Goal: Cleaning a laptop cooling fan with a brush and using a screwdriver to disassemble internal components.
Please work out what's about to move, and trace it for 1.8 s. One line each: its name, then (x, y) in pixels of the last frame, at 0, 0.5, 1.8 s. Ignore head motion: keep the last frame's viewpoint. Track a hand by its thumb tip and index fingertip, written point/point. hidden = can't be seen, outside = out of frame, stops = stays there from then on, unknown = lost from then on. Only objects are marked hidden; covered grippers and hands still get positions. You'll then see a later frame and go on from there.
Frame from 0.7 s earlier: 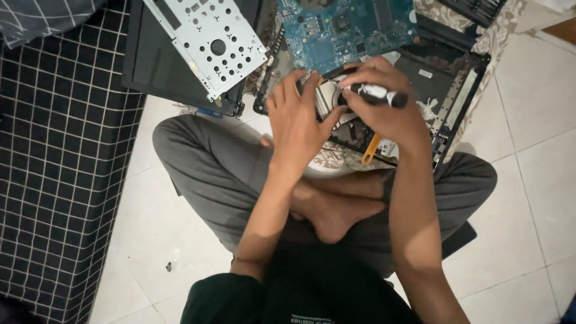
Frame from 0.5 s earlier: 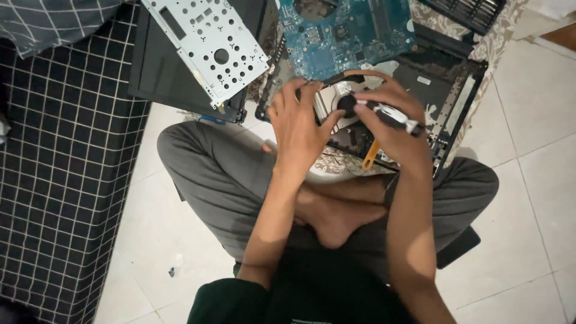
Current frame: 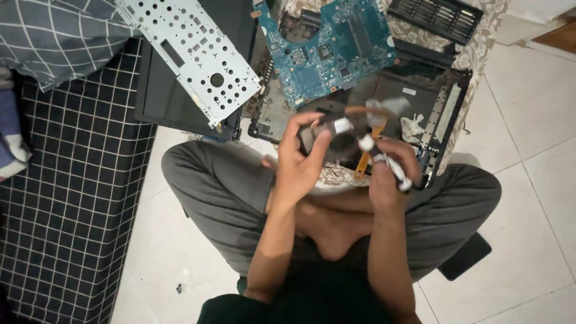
laptop cooling fan with copper heat pipe: (342, 133) (341, 176) (351, 224)
black and white screwdriver: (382, 158) (379, 224) (389, 276)
left hand: (328, 134)/(323, 121) (323, 183)/(320, 172) (327, 225)/(328, 214)
right hand: (382, 157)/(379, 141) (370, 239)/(378, 216) (385, 292)/(393, 272)

